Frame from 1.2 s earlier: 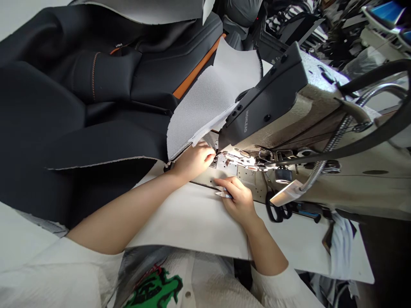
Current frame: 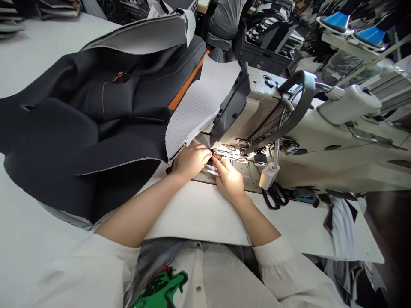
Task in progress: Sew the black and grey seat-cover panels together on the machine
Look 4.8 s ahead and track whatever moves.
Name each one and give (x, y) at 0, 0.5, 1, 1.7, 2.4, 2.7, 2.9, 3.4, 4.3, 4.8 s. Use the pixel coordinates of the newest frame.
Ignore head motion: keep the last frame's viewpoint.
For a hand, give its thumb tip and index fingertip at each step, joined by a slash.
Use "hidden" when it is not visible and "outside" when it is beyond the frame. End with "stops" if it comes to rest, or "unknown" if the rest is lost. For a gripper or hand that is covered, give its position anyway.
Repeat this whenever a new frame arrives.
black and grey seat cover: (132, 124) (132, 124) (132, 124) (132, 124) (132, 124) (132, 124) (132, 124) (132, 124) (131, 104) (148, 145)
blue thread snips: (213, 171) (207, 192) (223, 199) (218, 175) (205, 167) (225, 177) (230, 178) (241, 190) (263, 213) (263, 213)
left hand: (209, 153)/(210, 155) (205, 153)/(208, 152) (201, 154)/(204, 154) (205, 174)/(203, 156) (207, 192)/(203, 171) (224, 254)/(239, 240) unknown
right hand: (221, 174)/(213, 157) (218, 192)/(206, 177) (226, 193)/(215, 185) (224, 179)/(226, 179) (210, 170)/(213, 171) (233, 180)/(238, 170) (249, 186)/(257, 174) (246, 170)/(245, 159) (151, 172)/(143, 169) (169, 201)/(170, 171)

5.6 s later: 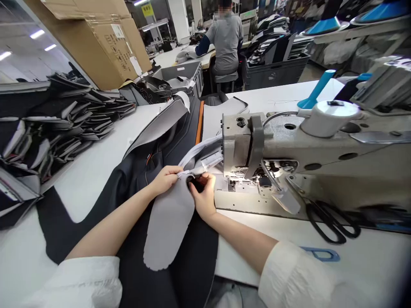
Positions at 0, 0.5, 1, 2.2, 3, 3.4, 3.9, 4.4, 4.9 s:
black and grey seat cover: (164, 184) (148, 196) (145, 203) (152, 196) (152, 197) (146, 203) (145, 201) (148, 194) (148, 195)
left hand: (175, 181)/(177, 182) (150, 191)/(145, 196) (154, 205)/(152, 187) (153, 176)/(160, 168) (164, 193)/(163, 188) (159, 187)/(162, 191) (157, 187)/(164, 190) (164, 197)/(170, 193) (170, 204)/(178, 199)
right hand: (192, 182)/(202, 176) (175, 195)/(176, 195) (162, 188)/(165, 190) (174, 177)/(178, 184) (172, 183)/(181, 189) (172, 184)/(180, 191) (183, 208)/(171, 206) (180, 213)/(178, 197) (175, 199)/(177, 197)

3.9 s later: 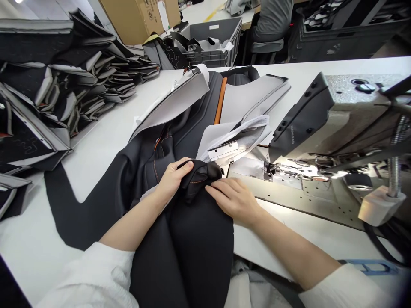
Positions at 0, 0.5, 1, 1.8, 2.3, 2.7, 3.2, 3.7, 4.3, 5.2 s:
black and grey seat cover: (180, 175) (182, 169) (179, 170) (176, 164) (175, 169) (194, 175) (209, 180) (212, 178) (215, 177) (209, 179)
left hand: (195, 164)/(199, 168) (202, 176)/(208, 173) (205, 185)/(214, 181) (197, 179)/(206, 175) (203, 181)/(210, 177) (241, 181)/(245, 180) (263, 187)/(265, 184) (265, 186)/(264, 186) (261, 185)/(266, 185) (259, 188)/(265, 188)
right hand: (217, 191)/(205, 186) (210, 194)/(208, 178) (204, 179)/(205, 177) (196, 180)/(196, 174) (211, 208)/(203, 201) (246, 201)/(238, 194) (272, 210)/(260, 199) (275, 210)/(263, 198) (283, 209)/(268, 199) (281, 196)/(268, 187)

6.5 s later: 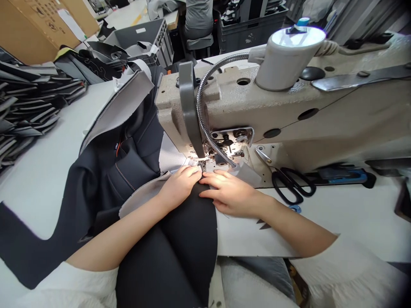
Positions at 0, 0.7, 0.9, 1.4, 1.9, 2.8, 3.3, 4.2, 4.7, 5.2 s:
black and grey seat cover: (138, 187) (141, 187) (141, 188) (142, 191) (141, 192) (141, 190) (142, 189) (133, 187) (136, 181) (135, 178)
left hand: (194, 178)/(201, 177) (198, 176)/(204, 175) (200, 175)/(204, 173) (201, 174)/(204, 170) (200, 174)/(203, 171) (200, 174)/(203, 174) (200, 173)/(203, 174) (183, 188)/(198, 170) (190, 184)/(203, 172) (196, 189)/(200, 181)
right hand: (214, 199)/(200, 196) (207, 194)/(200, 192) (212, 191)/(203, 189) (213, 192)/(203, 188) (213, 192)/(203, 189) (214, 192)/(204, 189) (214, 191)/(203, 189) (183, 229)/(175, 225) (185, 232)/(173, 225) (193, 226)/(193, 227)

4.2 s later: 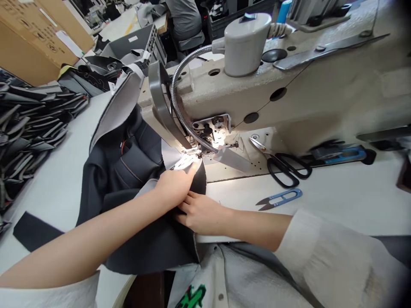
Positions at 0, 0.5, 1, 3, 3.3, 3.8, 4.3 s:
black and grey seat cover: (135, 184) (137, 178) (136, 176) (138, 170) stops
left hand: (182, 182)/(196, 164) (188, 178)/(201, 166) (194, 181)/(198, 174) (193, 174)/(202, 164) (188, 164)/(193, 160) (192, 180)/(199, 165) (189, 190)/(197, 167)
right hand: (185, 219)/(177, 217) (186, 222)/(175, 217) (195, 217)/(195, 218) (182, 212)/(185, 217) (178, 212)/(167, 203) (177, 231)/(175, 223) (176, 252)/(169, 215)

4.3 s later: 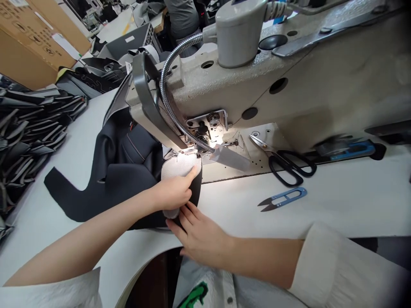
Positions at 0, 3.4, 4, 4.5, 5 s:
black and grey seat cover: (134, 169) (105, 199) (127, 196) (131, 192) (130, 192)
left hand: (187, 191)/(196, 167) (192, 180)/(199, 183) (188, 170)/(195, 167) (194, 166)/(195, 170) (189, 164)/(189, 167)
right hand: (175, 256)/(168, 217) (188, 206)/(184, 203) (202, 202)/(196, 196) (207, 195)/(197, 187) (204, 198)/(194, 190)

